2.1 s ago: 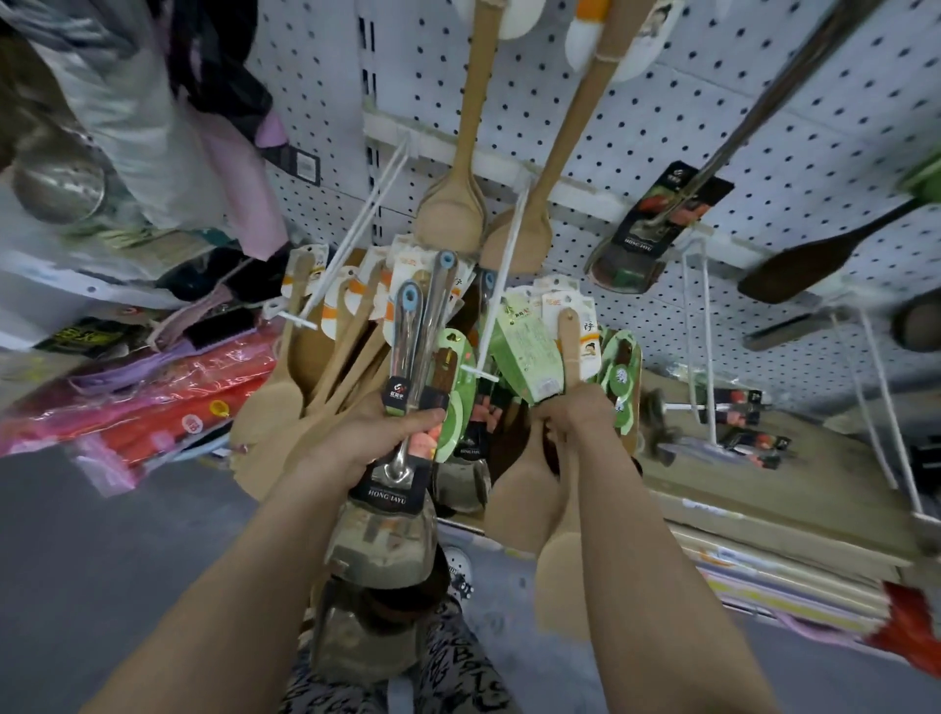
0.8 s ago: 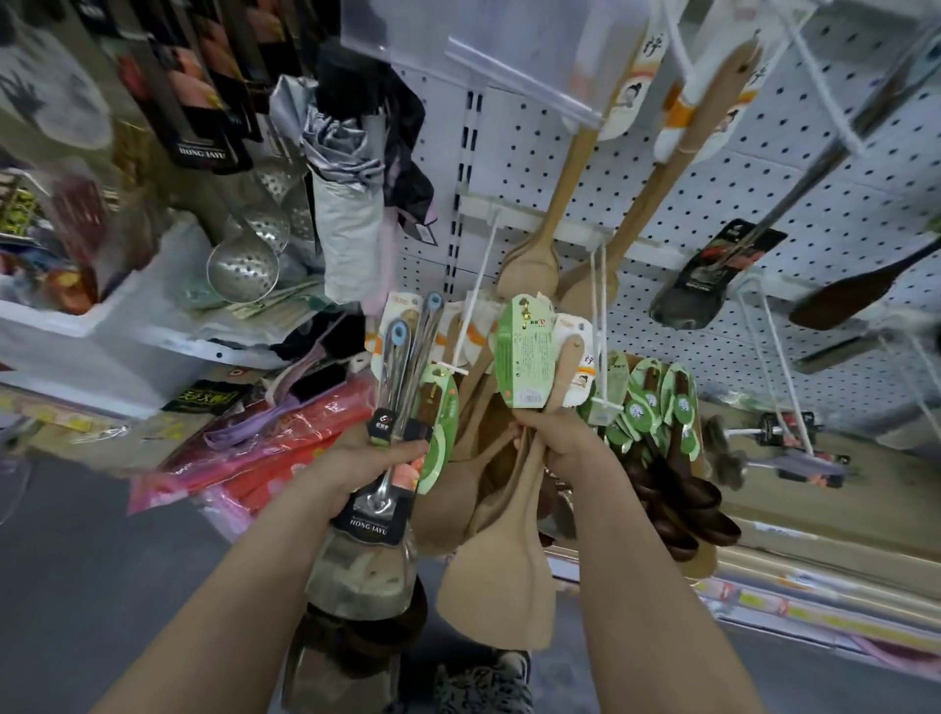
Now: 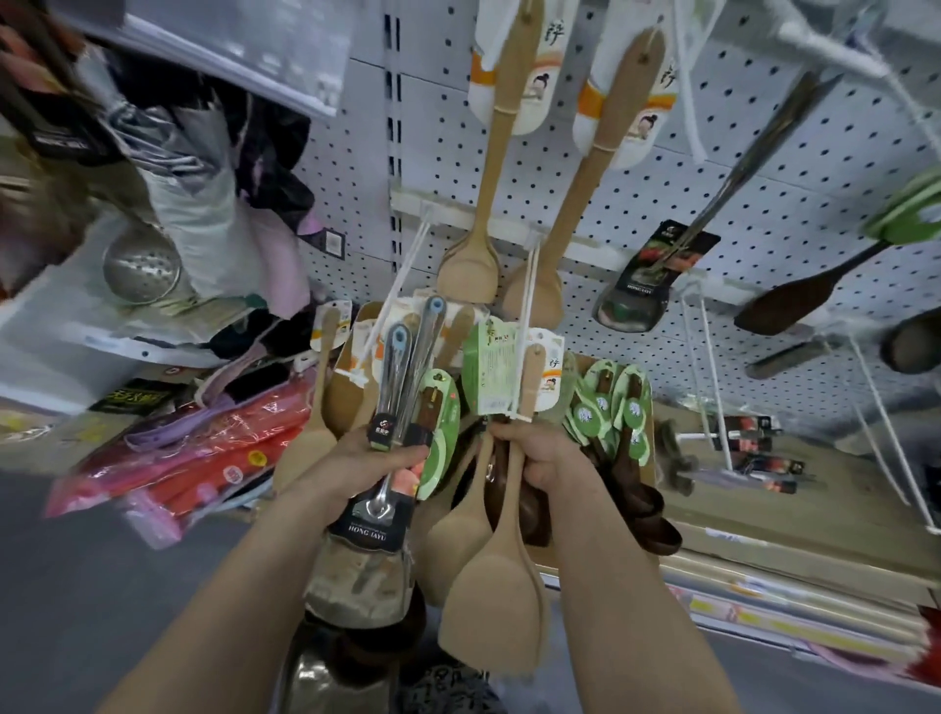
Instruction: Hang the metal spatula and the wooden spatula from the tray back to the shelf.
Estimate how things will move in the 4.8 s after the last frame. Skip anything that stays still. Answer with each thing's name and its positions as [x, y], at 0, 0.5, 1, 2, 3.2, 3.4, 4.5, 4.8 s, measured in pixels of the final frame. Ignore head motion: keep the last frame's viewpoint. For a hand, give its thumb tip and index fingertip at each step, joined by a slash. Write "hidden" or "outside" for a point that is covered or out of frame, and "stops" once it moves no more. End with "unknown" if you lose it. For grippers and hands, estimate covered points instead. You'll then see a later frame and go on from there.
perforated metal spatula: [378, 501] [276, 509] [357, 496] [490, 478] [362, 504] [318, 520] [256, 517] [272, 509]
solid metal spatula: [400, 434] [303, 436] [383, 427] [501, 437] [377, 459] [336, 464] [283, 442] [294, 442]
dark wooden ladle with green tag: [418, 483] [318, 485] [399, 474] [524, 464] [399, 489] [356, 495] [299, 485] [312, 478]
dark wooden ladle with green tag: [497, 397] [441, 368] [514, 387] [543, 406] [575, 442] stops
pair of light wooden spatulas: [507, 515] [436, 474] [521, 496] [576, 386] [498, 484] [470, 486] [395, 442] [400, 446]
left hand: [427, 455]/[417, 444] [329, 460]/[322, 449] [405, 449]/[393, 436] [525, 428]/[505, 427] [413, 445]/[390, 436] [366, 468]/[353, 453] [310, 461]/[305, 449] [323, 455]/[316, 440]
right hand: [486, 433]/[486, 434] [421, 397]/[420, 393] [514, 429]/[507, 424] [585, 414]/[583, 409] [490, 426]/[486, 431] [455, 414]/[454, 422] [401, 383]/[406, 387] [391, 383]/[420, 377]

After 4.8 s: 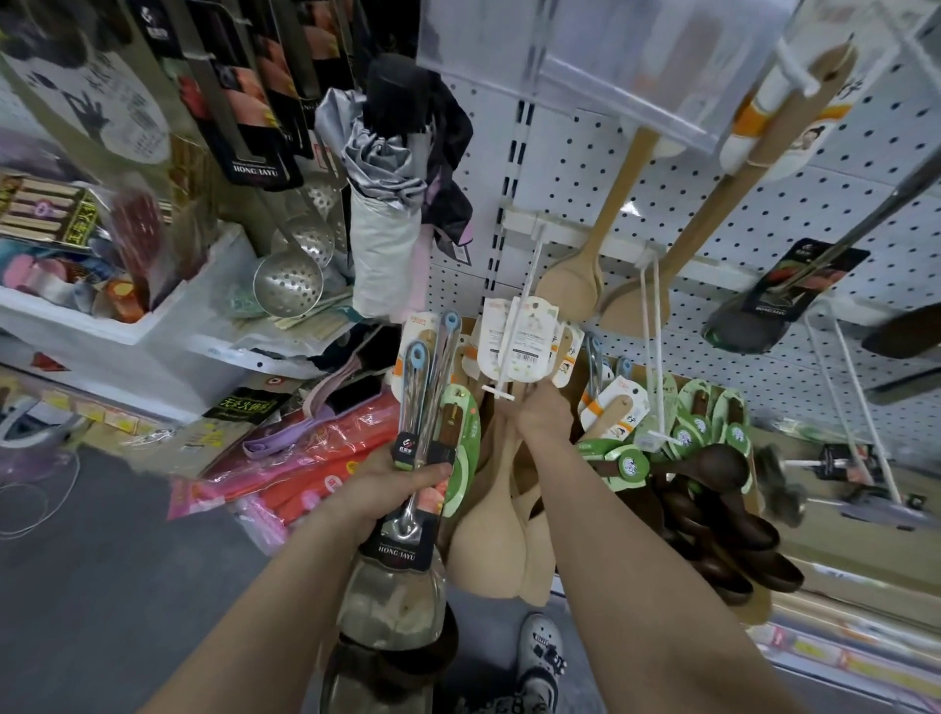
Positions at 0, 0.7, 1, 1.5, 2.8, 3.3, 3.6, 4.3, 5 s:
perforated metal spatula: [404, 523] [524, 530] [578, 556] [642, 566] [617, 559] [656, 549] [686, 533] [715, 541] [650, 495]
solid metal spatula: [422, 456] [526, 475] [569, 492] [614, 498] [606, 510] [638, 497] [667, 491] [674, 585] [573, 573]
dark wooden ladle with green tag: [440, 493] [540, 501] [578, 519] [616, 524] [659, 509] [680, 490] [693, 479] [721, 455] [721, 455]
dark wooden ladle with green tag: [665, 467] [649, 462] [650, 457] [677, 425] hidden hidden hidden hidden hidden
pair of light wooden spatulas: [503, 464] [491, 449] stops
light wooden spatula: hidden hidden hidden hidden [580, 700] [618, 679] [653, 659] [638, 566] [535, 565]
left hand: [454, 471]/[439, 455] [560, 481]/[545, 466] [601, 498]/[583, 486] [647, 504]/[628, 494] [640, 504]/[618, 499] [667, 497]/[652, 484] [698, 486]/[681, 479] [662, 494]/[664, 491] [575, 482]/[567, 481]
right hand: [499, 400]/[525, 395] [641, 475]/[639, 452] [669, 471]/[653, 451] [704, 429]/[710, 438] [690, 460]/[687, 466] unknown

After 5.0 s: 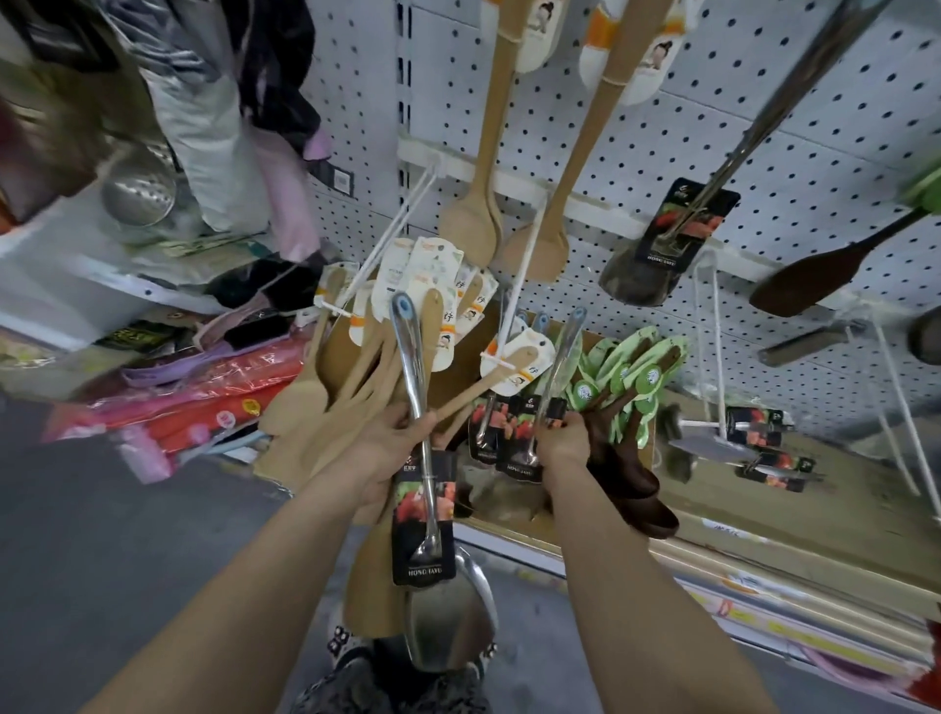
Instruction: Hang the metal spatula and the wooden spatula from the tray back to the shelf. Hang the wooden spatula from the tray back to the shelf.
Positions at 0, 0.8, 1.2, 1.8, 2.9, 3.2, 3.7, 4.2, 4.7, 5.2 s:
perforated metal spatula: [532, 439] [544, 403] hidden hidden hidden hidden hidden hidden hidden hidden
solid metal spatula: [426, 501] [502, 472] [540, 450] [520, 421] stops
light wooden spatula: [394, 493] [458, 466] [449, 464] [447, 463] [425, 428] [431, 416] stops
light wooden spatula: [453, 405] [453, 405] [453, 405] [496, 392] [465, 457] [445, 451] [465, 423] stops
light wooden spatula: [307, 368] [307, 368] [307, 368] [307, 368] [307, 368] [307, 368] [307, 368] [306, 362] [286, 359] [319, 401]
left hand: [437, 413]/[435, 415] [486, 395]/[491, 410] [461, 412]/[475, 408] [455, 410]/[471, 415] [404, 400]/[418, 370] [369, 393]/[380, 367] [246, 380]/[262, 357] [281, 370]/[298, 353] [267, 338]/[286, 334] [324, 380]/[336, 381]
right hand: [541, 427]/[550, 419] [489, 458]/[489, 439] [542, 436]/[547, 434] [469, 382]/[475, 379] [485, 428]/[487, 411] [445, 409]/[442, 392] [308, 372]/[312, 359] [299, 354]/[308, 353] [263, 360]/[281, 349] [390, 410]/[393, 391]

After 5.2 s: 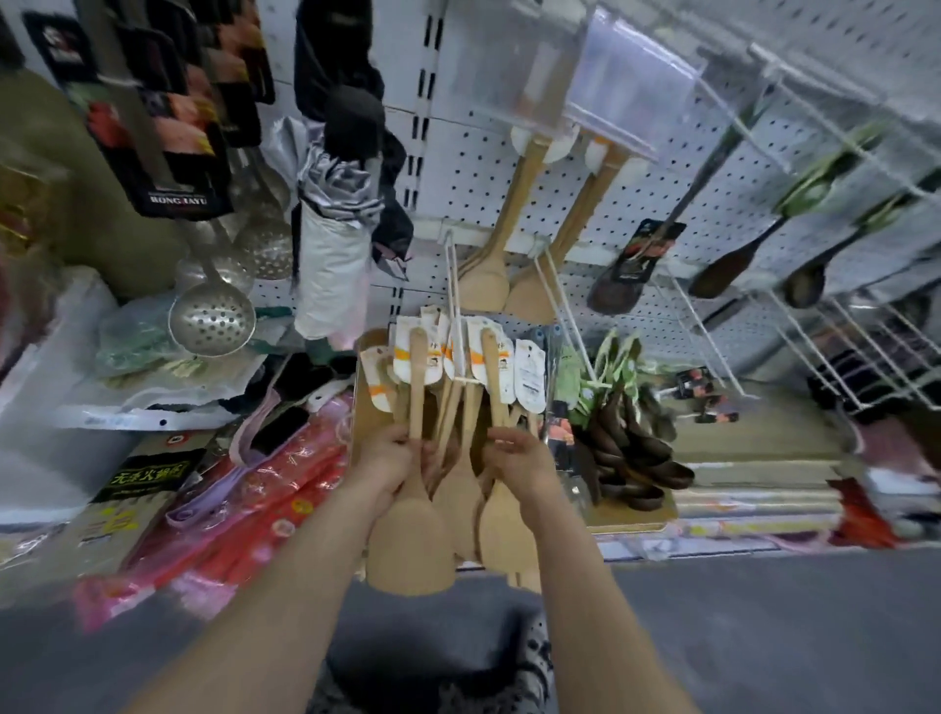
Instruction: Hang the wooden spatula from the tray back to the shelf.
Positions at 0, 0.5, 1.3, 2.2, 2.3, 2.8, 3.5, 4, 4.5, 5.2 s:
light wooden spatula: [500, 449] [500, 449] [500, 449] [513, 467] [512, 467] [519, 449] [530, 488] [604, 540] hidden hidden
light wooden spatula: [531, 434] [542, 471] [535, 475] [529, 438] [528, 437] [525, 431] [541, 490] [604, 573] hidden hidden
light wooden spatula: [413, 471] [471, 463] [466, 461] [459, 456] [460, 454] [467, 454] [457, 486] [492, 576] hidden hidden
left hand: [415, 450]/[433, 446] [478, 443]/[469, 425] [470, 447]/[466, 431] [473, 444]/[458, 432] [482, 445]/[458, 430] [490, 450]/[479, 438] [474, 485]/[480, 468] [517, 547]/[506, 544] [581, 605]/[572, 594] [566, 608]/[584, 603]
right hand: [489, 456]/[483, 439] [531, 466]/[534, 445] [532, 460]/[522, 448] [491, 454]/[504, 443] [490, 463]/[501, 444] [510, 453]/[507, 436] [507, 487]/[518, 474] [596, 552]/[591, 535] [581, 575]/[560, 587] [580, 596]/[567, 600]

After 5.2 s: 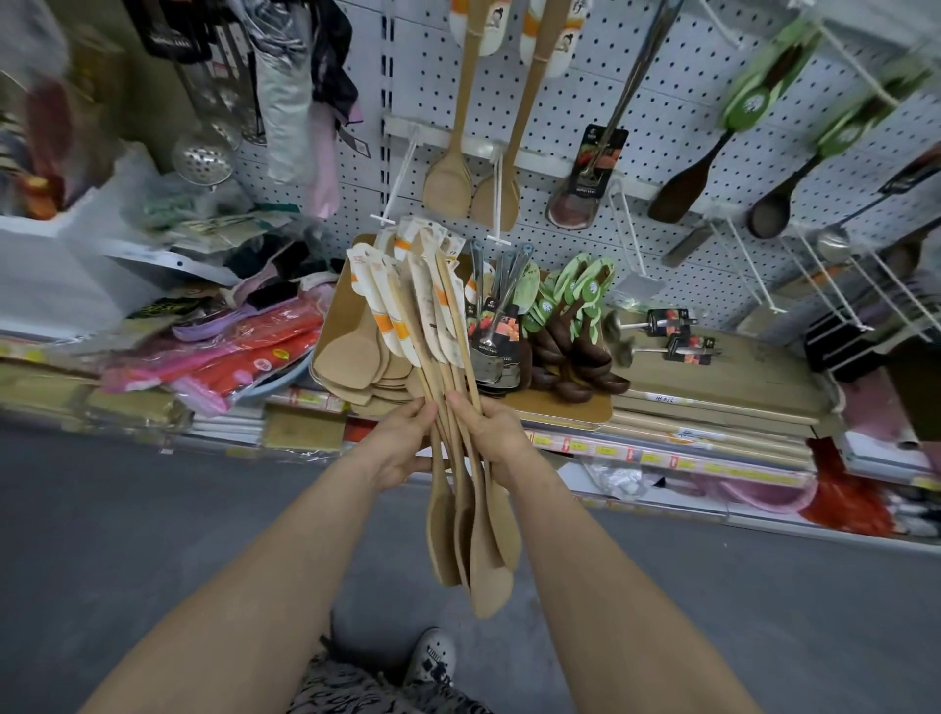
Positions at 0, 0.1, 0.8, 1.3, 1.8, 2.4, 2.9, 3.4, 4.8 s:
bundle of light wooden spatulas: [448, 420] [451, 416] [454, 402] [447, 381] [454, 381] [432, 341] [439, 345] [420, 336] [358, 310]
left hand: [437, 403]/[453, 402] [434, 401]/[451, 401] [472, 366]/[469, 355] [461, 340]/[455, 323] [493, 349]/[496, 327] [466, 309]/[449, 290] [405, 277]/[448, 285] [455, 312]/[450, 288] [387, 296]/[378, 308]
right hand: [449, 396]/[443, 404] [437, 403]/[439, 400] [435, 428]/[434, 411] [422, 416]/[426, 395] [425, 429]/[421, 403] [428, 388]/[445, 345] [418, 408]/[411, 378] [414, 390]/[405, 347] [463, 252]/[468, 260]

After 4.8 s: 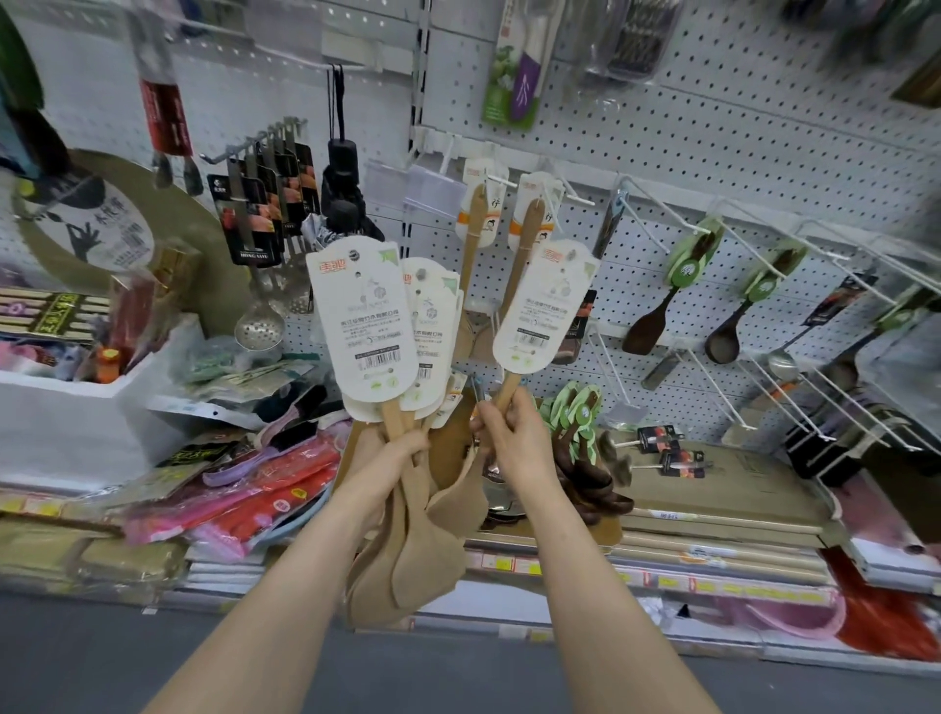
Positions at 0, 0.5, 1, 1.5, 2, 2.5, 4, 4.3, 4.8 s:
bundle of light wooden spatulas: [404, 456] [375, 435] [357, 373] [366, 281] [374, 266] [368, 267] [425, 314] [425, 327] [386, 327]
light wooden spatula: [500, 405] [483, 398] [462, 370] [468, 326] [475, 335] [460, 323] [433, 264] stops
left hand: [428, 443]/[420, 453] [402, 436]/[391, 442] [381, 385]/[374, 383] [395, 286]/[390, 279] [404, 268]/[395, 263] [405, 262]/[389, 259] [460, 303]/[459, 302] [463, 312]/[470, 299] [431, 284]/[424, 287]
right hand: [484, 402]/[488, 408] [492, 399]/[487, 389] [487, 364]/[472, 378] [487, 317]/[473, 344] [484, 337]/[473, 358] [471, 320]/[458, 338] [487, 279]/[476, 271] [408, 291]/[450, 270] [475, 273]/[484, 267]

